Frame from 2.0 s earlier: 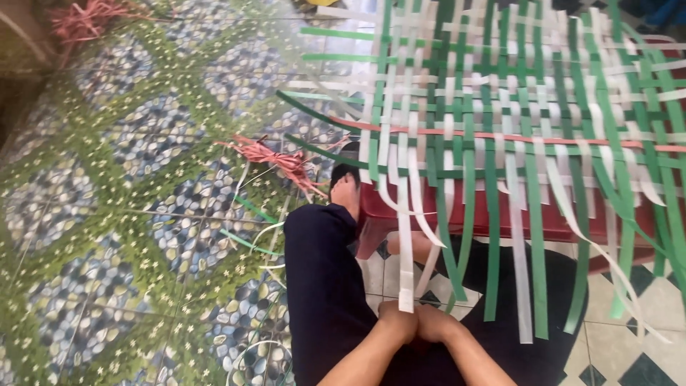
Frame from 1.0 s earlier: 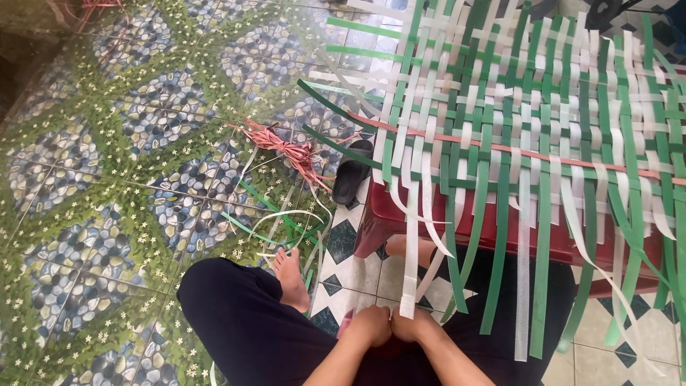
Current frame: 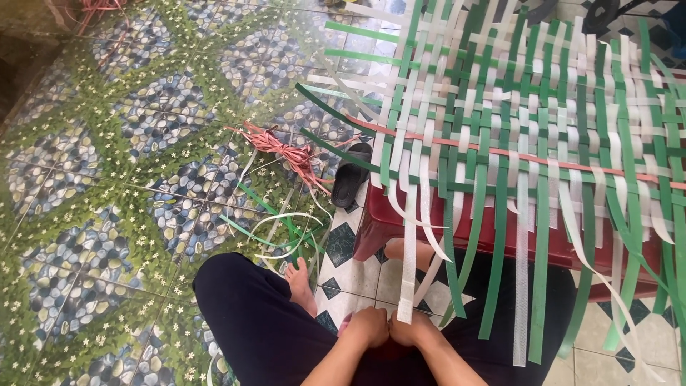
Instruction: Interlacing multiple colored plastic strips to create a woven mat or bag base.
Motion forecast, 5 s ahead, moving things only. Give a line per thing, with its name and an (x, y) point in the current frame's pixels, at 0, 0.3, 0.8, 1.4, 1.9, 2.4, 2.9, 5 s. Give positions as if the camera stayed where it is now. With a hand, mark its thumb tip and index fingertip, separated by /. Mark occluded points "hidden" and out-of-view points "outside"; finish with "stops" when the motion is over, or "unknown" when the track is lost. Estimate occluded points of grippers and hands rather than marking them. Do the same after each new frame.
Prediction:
long green plastic strip: (257, 238) (257, 238) (257, 238) (257, 238) (257, 238) (257, 238) hidden (351, 238)
left hand: (384, 323)/(381, 322) (389, 322)/(383, 320) (390, 322)/(384, 320) (389, 323)/(385, 321) (390, 323)/(385, 320) (391, 328)/(390, 319) (392, 323)/(395, 316) unknown
right hand: (392, 323)/(397, 331) (393, 322)/(397, 332) (394, 323)/(396, 332) (394, 322)/(395, 332) (395, 321)/(397, 332) (394, 320)/(396, 332) (397, 324)/(394, 327) (361, 307)/(333, 284)

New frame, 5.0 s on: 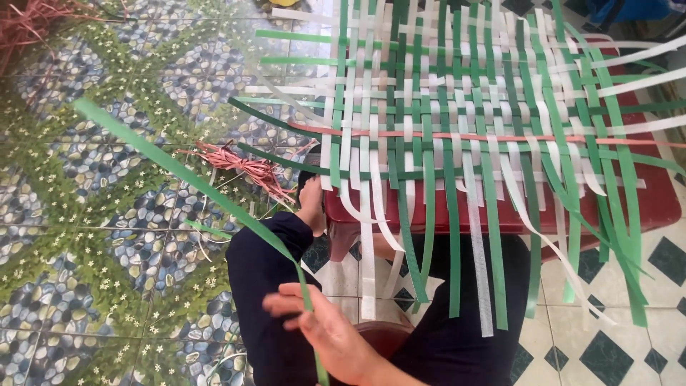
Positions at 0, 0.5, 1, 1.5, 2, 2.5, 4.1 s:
long green plastic strip: (281, 247) (383, 357) (433, 363) (491, 370) (448, 362) (457, 343) (506, 347)
right hand: (302, 312)/(280, 294) (424, 252)/(401, 255) unknown

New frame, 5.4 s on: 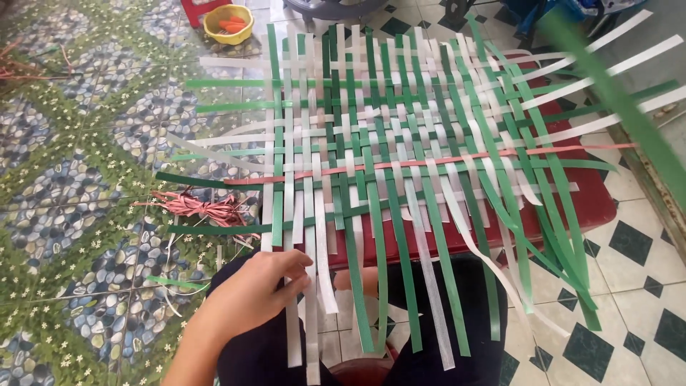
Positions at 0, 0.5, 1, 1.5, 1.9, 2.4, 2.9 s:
long green plastic strip: hidden (604, 174) (575, 213) (487, 166) (461, 165) stops
left hand: (303, 273)/(309, 267) (326, 220)/(324, 203) (323, 205)/(327, 202) (325, 202)/(325, 201) (323, 199)/(326, 192) (359, 201)/(362, 180) (356, 201)/(360, 184)

